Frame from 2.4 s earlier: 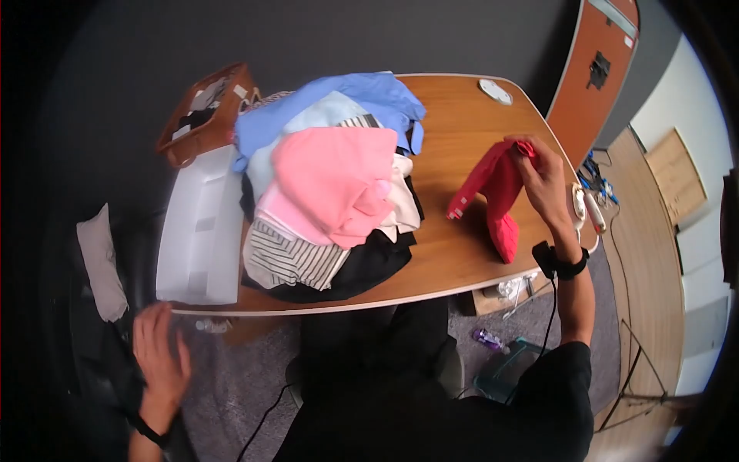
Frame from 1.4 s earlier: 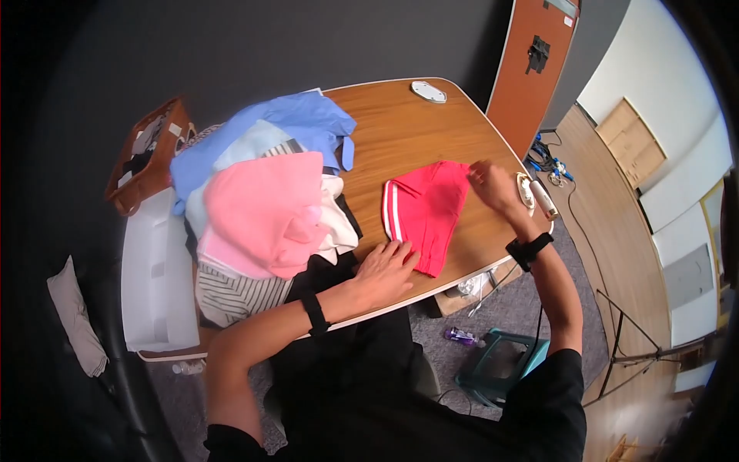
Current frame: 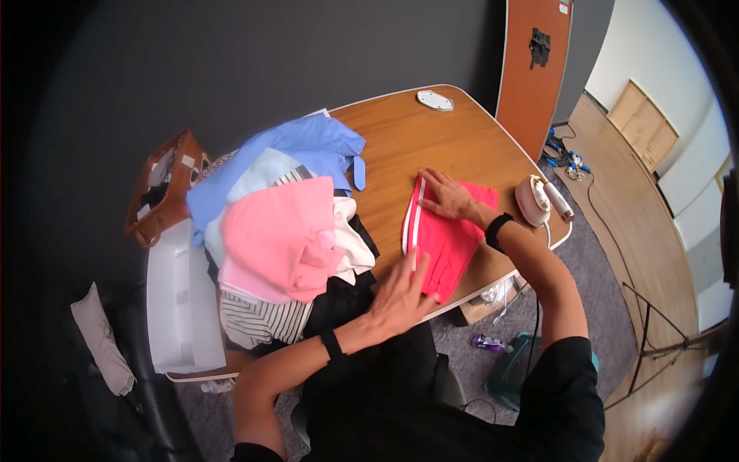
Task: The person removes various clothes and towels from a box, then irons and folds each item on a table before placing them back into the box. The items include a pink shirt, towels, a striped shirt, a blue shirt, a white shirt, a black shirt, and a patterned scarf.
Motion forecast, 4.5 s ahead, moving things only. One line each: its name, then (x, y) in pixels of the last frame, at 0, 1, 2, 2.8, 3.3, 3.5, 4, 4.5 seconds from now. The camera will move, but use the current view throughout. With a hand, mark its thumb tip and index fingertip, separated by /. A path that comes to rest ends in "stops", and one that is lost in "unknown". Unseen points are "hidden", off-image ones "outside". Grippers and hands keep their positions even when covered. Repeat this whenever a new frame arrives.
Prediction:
small white iron: (537, 200) (537, 200) (537, 200) (537, 200) (537, 200) (531, 202) (490, 199) (477, 178)
left hand: (435, 296)/(423, 253) (411, 263)/(406, 258) (441, 302)/(435, 262) (433, 311)/(433, 271) (435, 321)/(437, 270) (443, 317)/(446, 267) (440, 306)/(439, 264) (441, 306)/(438, 265)
right hand: (418, 202)/(422, 171) (437, 172)/(434, 168) (435, 217)/(437, 188) (426, 244)/(425, 215) (488, 207)/(498, 181) (535, 195)/(546, 183) (514, 199)/(519, 182) (515, 187)/(509, 155)

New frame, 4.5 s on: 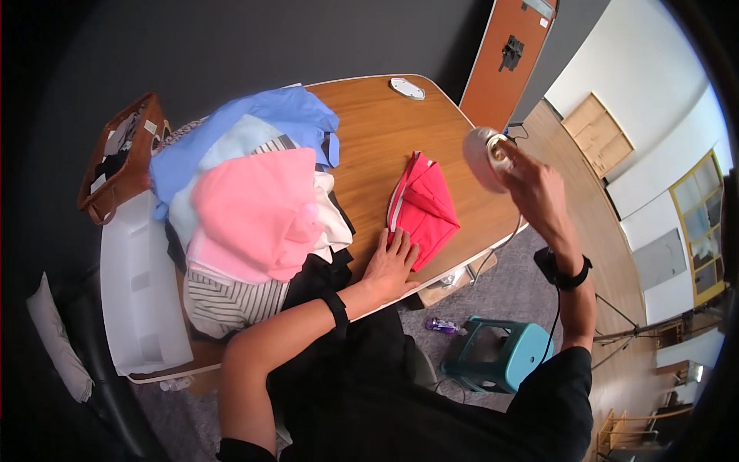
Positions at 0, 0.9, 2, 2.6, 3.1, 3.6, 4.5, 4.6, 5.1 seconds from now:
red shorts with white stripes: (423, 210) (442, 217) (421, 221) (432, 210) (436, 233) (434, 219) (440, 213) stops
small white iron: (488, 159) (526, 247) (453, 210) (493, 184) (419, 202) (439, 172) (470, 173) (467, 172) (495, 192)
left hand: (418, 284)/(414, 244) (480, 180)/(485, 161) (422, 300)/(424, 248) (418, 303)/(423, 249) (409, 302)/(424, 255) (404, 303)/(423, 257) (405, 303)/(424, 256) (404, 303)/(423, 257) (412, 304)/(423, 257)
right hand: (506, 173)/(502, 145) (534, 259)/(532, 237) (443, 218)/(455, 192) (484, 187)/(497, 175) (414, 214)/(419, 189) (433, 177)/(442, 158) (462, 176)/(471, 161) (460, 177)/(468, 159) (490, 195)/(499, 182)

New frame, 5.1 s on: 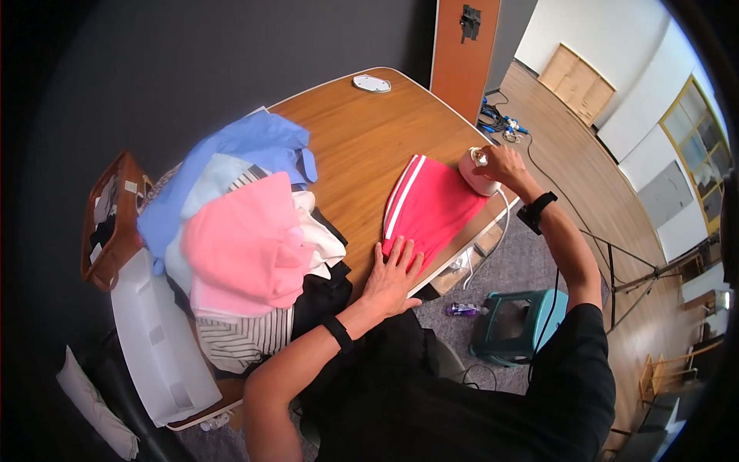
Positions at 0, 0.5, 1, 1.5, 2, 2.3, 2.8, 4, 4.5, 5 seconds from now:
red shorts with white stripes: (430, 208) (432, 206) (422, 214) (422, 216) (439, 183) (422, 234) (418, 218) (433, 215) (416, 240) (414, 235)
small white iron: (479, 170) (488, 187) (459, 204) (459, 213) (402, 217) (409, 201) (448, 190) (504, 169) stops
left hand: (419, 302)/(419, 252) (418, 274)/(420, 250) (407, 283)/(405, 267) (407, 284)/(403, 270) (407, 286)/(402, 271) (407, 285)/(403, 271) (405, 283)/(402, 271) (391, 261)/(409, 238) (401, 314)/(424, 274) (396, 261)/(384, 251)
right hand: (476, 173)/(483, 158) (486, 191)/(492, 172) (463, 213)/(466, 182) (459, 220)/(464, 192) (405, 230)/(405, 195) (408, 208)/(410, 179) (448, 195)/(451, 172) (471, 174)/(477, 161) (433, 297)/(421, 279) (429, 236)/(429, 221)

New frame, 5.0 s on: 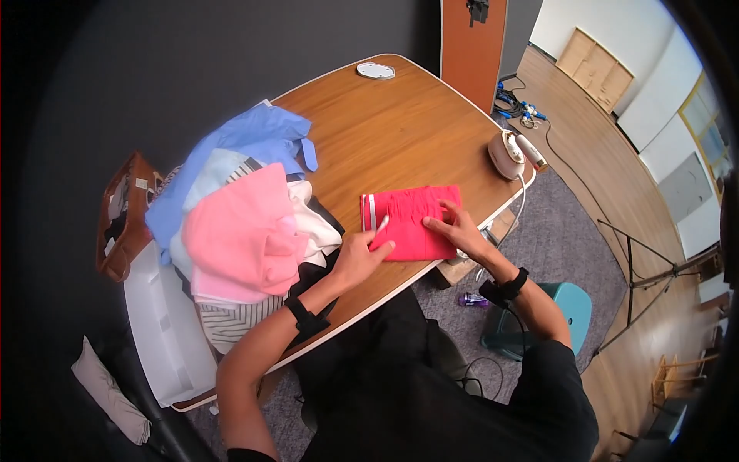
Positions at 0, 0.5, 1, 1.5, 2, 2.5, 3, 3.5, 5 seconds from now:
red shorts with white stripes: (411, 223) (407, 220) (408, 219) (380, 257) (119, 361) (143, 360) (179, 354) (177, 367) (174, 367)
pink short-sleeved shirt: (242, 228) (242, 228) (242, 228) (242, 228) (242, 228) (242, 228) (242, 228) (242, 228) (249, 202)
left hand: (391, 250)/(380, 240) (379, 230)/(375, 214) (420, 276)/(406, 225) (405, 283)/(408, 255) (148, 345)/(157, 327) (141, 349)/(148, 343) (184, 383)/(180, 372) (182, 363)/(169, 338) (204, 139)/(217, 131)
right hand: (426, 225)/(428, 208) (431, 219)/(435, 198) (418, 266)/(422, 225) (428, 277)/(417, 271) (379, 287)/(374, 253) (355, 316)/(345, 301) (351, 314)/(344, 301) (348, 311)/(342, 300) (399, 290)/(393, 281)

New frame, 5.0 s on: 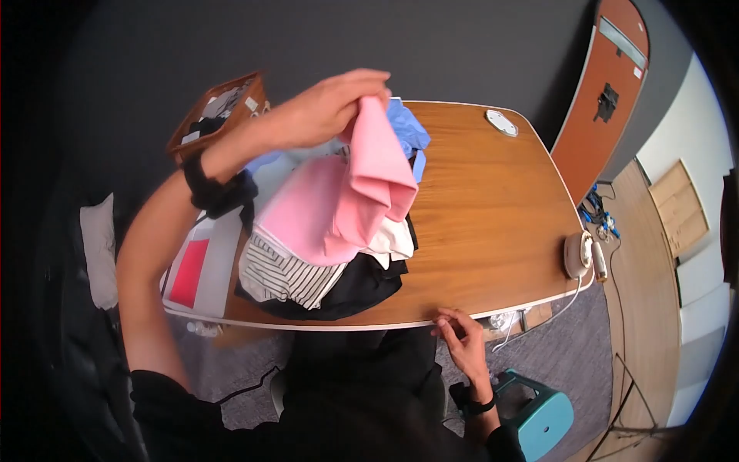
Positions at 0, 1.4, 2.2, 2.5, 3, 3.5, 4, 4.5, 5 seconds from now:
small white iron: (581, 254) (581, 254) (581, 254) (581, 254) (581, 254) (581, 254) (581, 254) (581, 254) (597, 250)
pink short-sleeved shirt: (372, 179) (496, 261) (526, 207) (491, 246) (479, 248) (485, 247) (484, 246) (497, 240) (497, 233)
left hand: (363, 103)/(377, 104) (487, 248)/(496, 230) (485, 190)/(482, 195) (444, 213)/(445, 201) (444, 308)/(467, 270) (455, 290)/(474, 268) (471, 228)/(472, 196) (476, 254)/(494, 225) (471, 327)/(504, 295)
right hand: (441, 322)/(439, 312) (532, 247)/(533, 238) (539, 262)/(533, 278) (531, 285)/(541, 291) (521, 260)/(520, 245) (530, 217)/(533, 213) (519, 253)/(539, 240) (570, 235)/(579, 231) (602, 249)/(608, 244)

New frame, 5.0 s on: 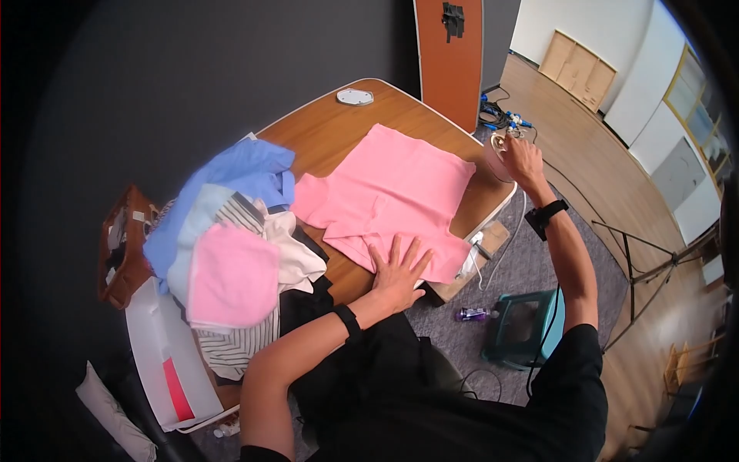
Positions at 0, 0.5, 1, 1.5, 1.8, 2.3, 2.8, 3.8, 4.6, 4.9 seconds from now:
small white iron: (500, 155) (436, 179) (453, 155) (490, 142) (475, 163) (473, 159) (401, 294) (429, 271) (431, 181) (448, 159)
pink short-sleeved shirt: (393, 200) (389, 205) (395, 200) (405, 198) (403, 196) (404, 201) (396, 203) (390, 216) (393, 208) hidden
left hand: (421, 294)/(430, 250) (402, 309)/(411, 263) (406, 304)/(414, 254) (401, 310)/(411, 260) (408, 303)/(423, 261) (399, 306)/(420, 266) (393, 313)/(411, 269) (408, 301)/(406, 255) (390, 313)/(394, 262) unknown
right hand: (503, 152)/(507, 143) (448, 174)/(450, 167) (476, 141)/(476, 137) (503, 129)/(503, 126) (496, 150)/(494, 140) (494, 149)/(490, 139) (455, 219)/(447, 201) (456, 190)/(468, 179) (460, 164)/(474, 155) (470, 147)/(483, 136)

